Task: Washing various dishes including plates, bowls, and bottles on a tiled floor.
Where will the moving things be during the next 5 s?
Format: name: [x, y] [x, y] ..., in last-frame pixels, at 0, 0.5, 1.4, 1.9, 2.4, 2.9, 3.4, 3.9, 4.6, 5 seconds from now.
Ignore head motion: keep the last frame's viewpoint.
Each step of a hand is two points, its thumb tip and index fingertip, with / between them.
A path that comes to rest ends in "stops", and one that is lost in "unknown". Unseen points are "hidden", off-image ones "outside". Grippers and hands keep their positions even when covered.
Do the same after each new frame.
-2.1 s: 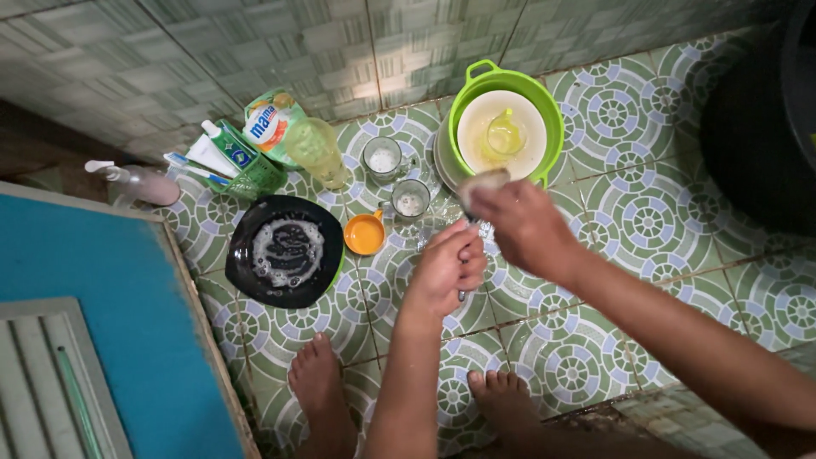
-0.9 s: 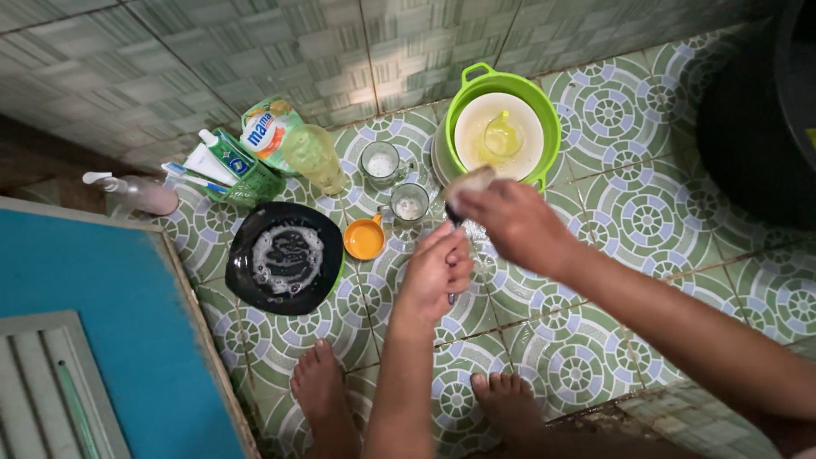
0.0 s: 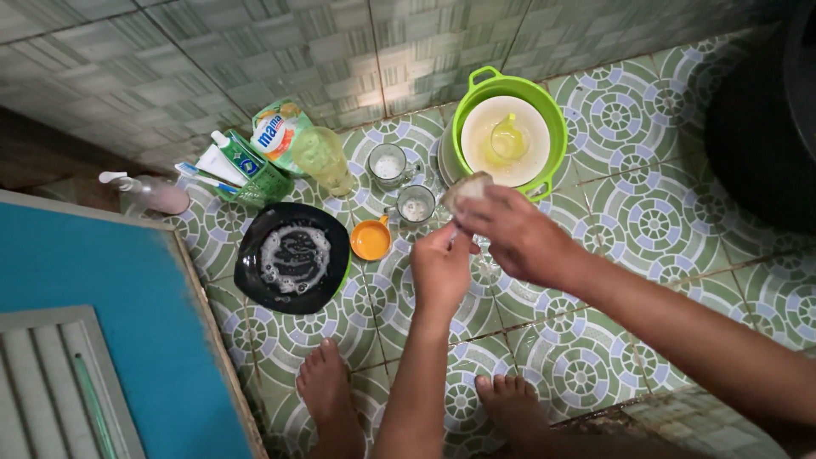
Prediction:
black spoon: [455, 233] [476, 226] [473, 225] [471, 225] [471, 222] [472, 206] [482, 203] [487, 199] [489, 195] [494, 194]
gray scouring cloth: [467, 193] [478, 182] [472, 197] [470, 186] [479, 188] [515, 193] [519, 203] [520, 213] stops
left hand: [467, 229]/[473, 227] [477, 244]/[485, 227] [472, 243]/[480, 233] [473, 241]/[479, 222] [473, 242]/[479, 220] [476, 239]/[482, 218] [475, 226]/[484, 208] [483, 223]/[486, 205] stops
right hand: [494, 244]/[458, 216] [504, 220]/[473, 196] [485, 242]/[460, 216] [501, 218]/[469, 182] [515, 225]/[476, 190] [540, 203]/[515, 172] [519, 205]/[518, 190] [510, 203]/[521, 201] [503, 213]/[502, 213] [507, 208]/[501, 207]

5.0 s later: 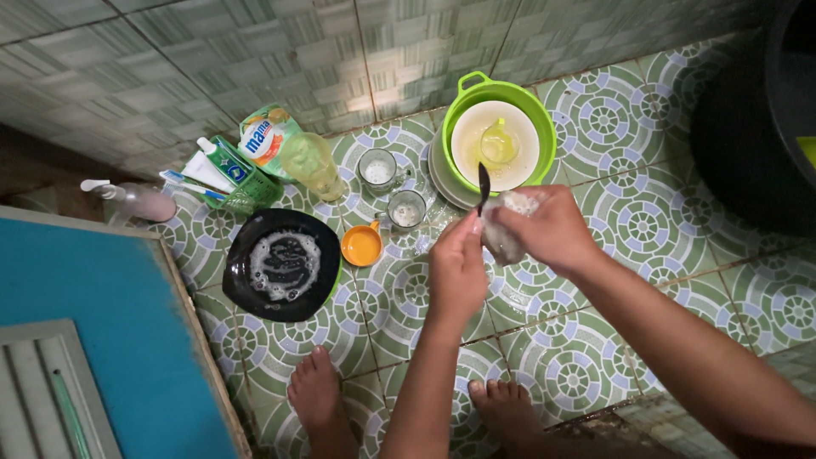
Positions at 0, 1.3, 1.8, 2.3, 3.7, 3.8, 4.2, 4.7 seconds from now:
black spoon: [483, 199] [469, 216] [450, 211] [446, 210] [451, 194] [456, 192] [467, 189] [474, 204]
gray scouring cloth: [507, 223] [490, 235] [475, 258] [472, 245] [482, 224] [485, 224] [488, 219] [501, 184]
left hand: [474, 229]/[481, 209] [448, 226]/[480, 233] [438, 217]/[469, 217] [408, 229]/[462, 203] [457, 231]/[468, 211] [460, 233]/[475, 216] [459, 235]/[467, 213] [460, 240]/[467, 204]
right hand: [496, 213]/[490, 212] [479, 229]/[483, 220] [458, 256]/[460, 242] [459, 242]/[461, 226] [472, 217]/[471, 204] [476, 218]/[473, 205] [477, 211]/[474, 200] [492, 177]/[495, 164]

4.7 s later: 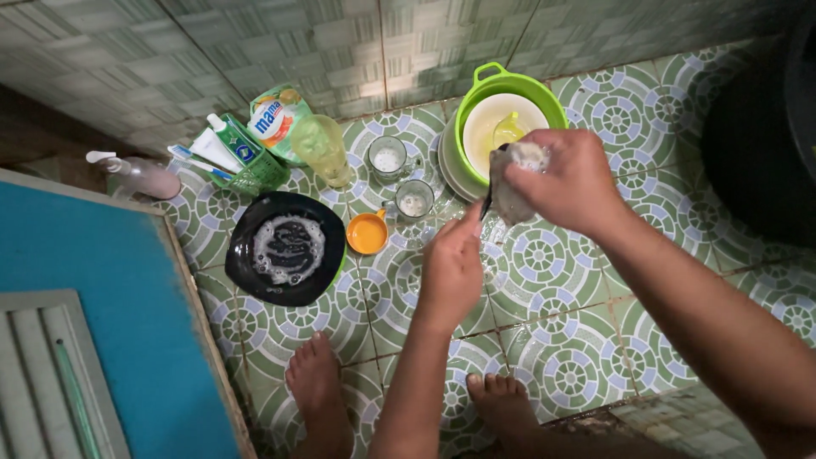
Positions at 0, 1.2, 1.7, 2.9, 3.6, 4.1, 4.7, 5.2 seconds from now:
black spoon: [488, 198] [527, 204] [509, 178] [506, 185] [498, 204] [507, 202] [509, 209] [498, 202]
gray scouring cloth: [518, 179] [528, 175] [533, 169] [547, 166] [523, 193] [531, 190] [535, 182] [525, 200]
left hand: [472, 234]/[481, 198] [509, 245]/[517, 212] [498, 233]/[498, 203] [487, 223]/[480, 204] [483, 228]/[483, 212] [492, 226]/[493, 211] [492, 229]/[492, 216] [476, 229]/[478, 218]
right hand: [509, 172]/[512, 158] [548, 127]/[521, 143] [568, 130]/[525, 132] [626, 127]/[525, 123] [517, 189]/[506, 187] [529, 174]/[517, 170] [534, 178]/[521, 173] [522, 200]/[511, 200]

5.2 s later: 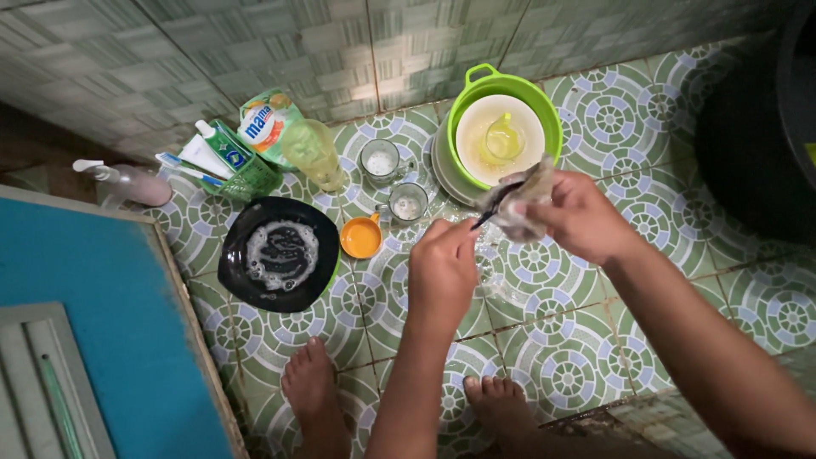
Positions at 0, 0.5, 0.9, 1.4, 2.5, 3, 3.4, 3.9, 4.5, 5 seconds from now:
black spoon: [493, 204] [483, 219] [491, 218] [488, 215] [468, 202] [478, 198] [475, 196] [451, 179] [395, 205] [269, 255]
gray scouring cloth: [522, 201] [513, 204] [515, 193] [501, 189] [487, 156] [491, 155] [490, 152] [454, 204] [452, 240] [480, 232]
left hand: [472, 232]/[474, 221] [472, 232]/[471, 219] [482, 232]/[482, 219] [487, 229]/[486, 221] [465, 225]/[469, 232] [475, 224]/[476, 226] [474, 230]/[475, 231] [460, 236]/[440, 234] [385, 193]/[400, 199] [253, 253]/[259, 260]
right hand: [518, 202]/[507, 201] [507, 205]/[499, 201] [509, 197]/[501, 182] [512, 169]/[501, 158] [483, 151]/[474, 143] [484, 155]/[473, 146] [487, 142]/[476, 134] [444, 213]/[435, 212] [443, 244]/[439, 253] [466, 229]/[456, 231]

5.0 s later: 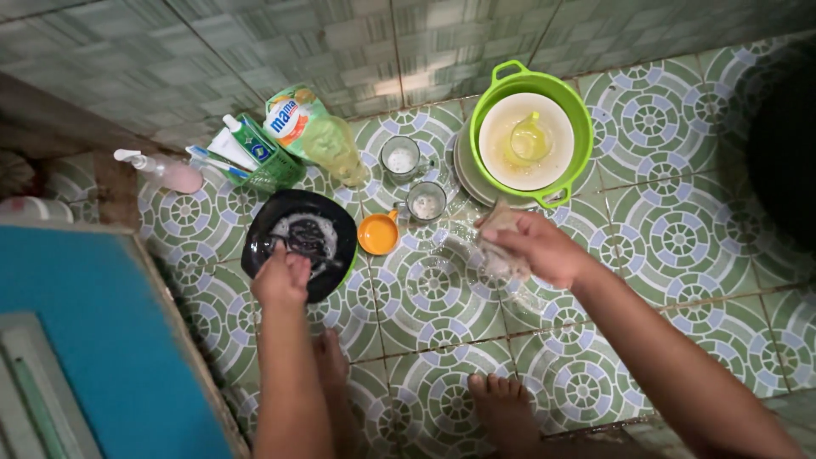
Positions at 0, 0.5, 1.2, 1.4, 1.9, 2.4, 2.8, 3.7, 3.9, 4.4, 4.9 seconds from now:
gray scouring cloth: [502, 240] [517, 215] [525, 195] [542, 171] [513, 166] [539, 147] [510, 168] [418, 163] [402, 162] [395, 163] [399, 148]
small yellow translucent cup: [529, 140] [529, 140] [529, 140] [529, 140] [523, 138] [502, 157] [467, 162] [379, 200] [377, 202] [370, 208] [362, 207]
left hand: [279, 244]/[284, 251] [286, 244]/[277, 248] [295, 222]/[290, 230] [315, 202]/[300, 205] [393, 211]/[380, 207] [465, 193]/[453, 189] [457, 142]/[475, 138] [347, 186]/[370, 177] [346, 189]/[368, 181] [339, 195]/[363, 186] [331, 197]/[355, 188]
right hand: [488, 236]/[477, 237] [496, 225]/[492, 202] [505, 211]/[501, 184] [520, 190]/[523, 166] [512, 161]/[522, 168] [521, 158]/[519, 157] [496, 170]/[494, 169] [405, 159]/[412, 152] [403, 166]/[394, 146] [406, 170]/[405, 160] [398, 152]/[395, 131]

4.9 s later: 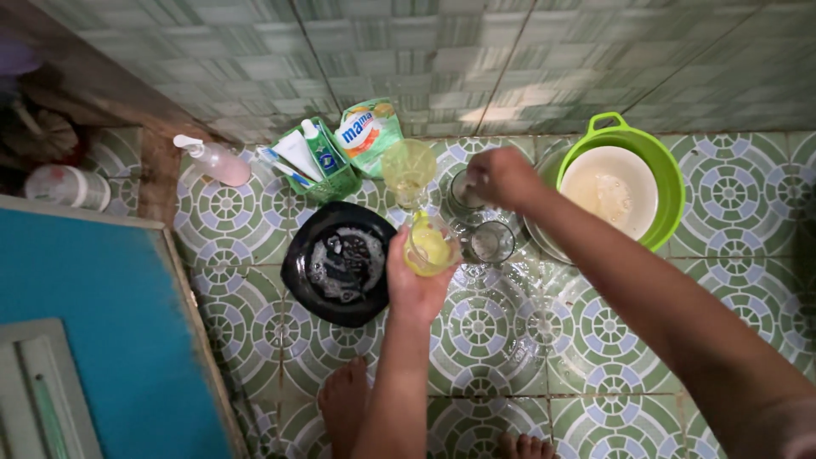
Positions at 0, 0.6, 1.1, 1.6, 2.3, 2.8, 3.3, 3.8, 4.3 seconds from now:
gray scouring cloth: [472, 186] [482, 185] [487, 251] [500, 252] [491, 268] [504, 268] [499, 284] [513, 265] [509, 266]
small yellow translucent cup: [430, 245] [438, 241] [484, 246] [493, 252] [494, 264] [493, 252] [484, 275] [492, 254] [501, 257]
left hand: [402, 230]/[427, 224] [410, 226]/[436, 218] [456, 223]/[483, 222] [472, 224]/[495, 228] [476, 230]/[496, 239] [456, 233]/[485, 230] [468, 233]/[507, 251] [494, 259]/[487, 225] [473, 230]/[512, 252]
right hand: [471, 191]/[471, 168] [489, 180]/[484, 177] [509, 287]/[495, 263] [529, 286]/[503, 265] [522, 296]/[498, 280] [496, 302]/[487, 286] [519, 306]/[504, 299] [510, 296]/[494, 277] [549, 298]/[510, 288]

